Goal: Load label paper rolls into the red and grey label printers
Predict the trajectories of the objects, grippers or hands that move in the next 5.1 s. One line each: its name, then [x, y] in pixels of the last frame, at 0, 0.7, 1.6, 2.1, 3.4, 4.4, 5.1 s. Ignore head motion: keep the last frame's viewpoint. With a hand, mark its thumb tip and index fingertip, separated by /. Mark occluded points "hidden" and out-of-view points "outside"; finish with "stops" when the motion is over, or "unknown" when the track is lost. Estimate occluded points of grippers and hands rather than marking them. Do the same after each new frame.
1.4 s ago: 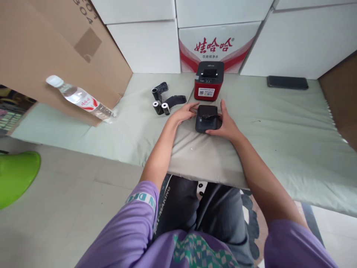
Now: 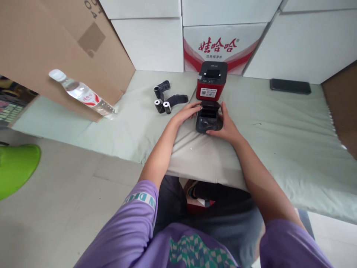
black label paper roll: hidden [208, 113] [210, 113] [211, 114] [164, 86] [133, 99] [139, 100]
right hand: [205, 133]/[222, 100] [206, 135]/[218, 101] [212, 126]/[222, 99] [213, 126]/[224, 98] [214, 124]/[224, 98] [215, 119]/[223, 99] [215, 119]/[222, 100]

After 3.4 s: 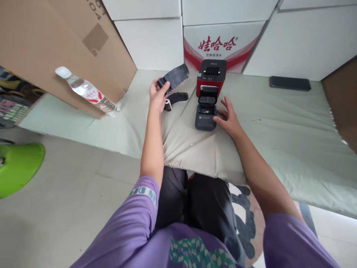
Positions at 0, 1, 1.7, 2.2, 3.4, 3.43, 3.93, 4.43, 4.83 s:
black label paper roll: [164, 83] [134, 96] [140, 97] [146, 96] [145, 97] [144, 98] [148, 102] stops
black label paper roll: [160, 103] [160, 103] [160, 103] [160, 103] [160, 103] [160, 103] [159, 102] [155, 95] [147, 94]
left hand: [169, 78]/[165, 78] [138, 95]/[134, 96] [147, 95]/[141, 99] [149, 93]/[144, 98] [152, 96]/[143, 97] [150, 94]/[142, 96] [161, 102]/[161, 98] [152, 93]/[152, 93] [140, 89]/[145, 91]

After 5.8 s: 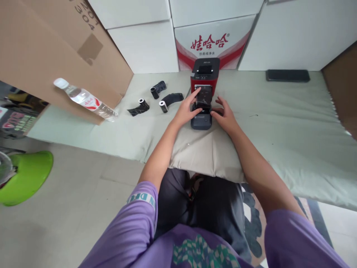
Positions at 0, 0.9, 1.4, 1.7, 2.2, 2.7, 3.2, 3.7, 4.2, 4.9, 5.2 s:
left hand: [203, 108]/[202, 85] [198, 110]/[204, 106] unknown
right hand: [210, 112]/[216, 94] [208, 112]/[215, 93] [209, 112]/[215, 93] [208, 112]/[215, 94] [208, 113]/[215, 94] [208, 108]/[213, 89] [211, 105]/[205, 101] [207, 109]/[206, 100] [207, 111]/[207, 103] stops

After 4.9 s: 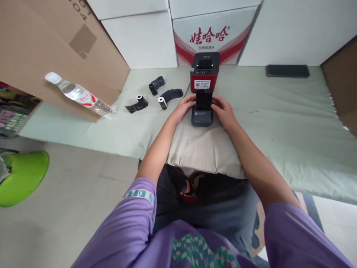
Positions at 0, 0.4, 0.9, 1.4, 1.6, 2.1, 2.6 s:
right hand: [209, 106]/[208, 98] [210, 107]/[209, 99] [212, 108]/[213, 104] [209, 111]/[212, 107] [210, 111]/[212, 104] [212, 109]/[214, 103] [201, 117]/[211, 97]

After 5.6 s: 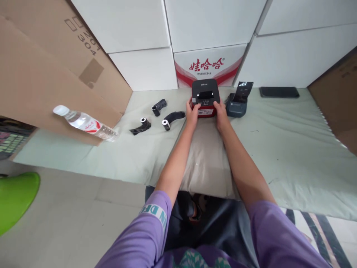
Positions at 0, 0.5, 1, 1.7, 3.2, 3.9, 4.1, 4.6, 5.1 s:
red label printer: [205, 98] [207, 102] [212, 127] [211, 131] [211, 130] stops
left hand: [197, 104]/[193, 96] [197, 103]/[195, 94] [197, 127]/[198, 122] [194, 129]/[195, 124] [196, 129]/[196, 114] [197, 129]/[194, 112] [198, 127]/[196, 113] [198, 128]/[199, 115] [201, 119]/[205, 120]

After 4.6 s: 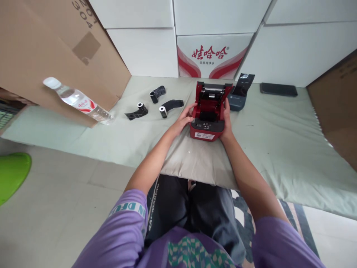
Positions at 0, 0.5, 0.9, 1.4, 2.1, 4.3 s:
black label paper roll: [208, 116] [208, 116] [208, 115] [205, 115] [204, 113] [146, 99]
left hand: [195, 116]/[197, 104] [199, 108]/[203, 109] [207, 111]/[209, 113] [201, 114]/[204, 113] [203, 114]/[202, 115] [146, 109]/[141, 104]
right hand: [227, 109]/[222, 95] [228, 109]/[225, 97] [227, 109]/[223, 97] [222, 109]/[219, 98] [217, 111]/[218, 100] [218, 111]/[217, 100]

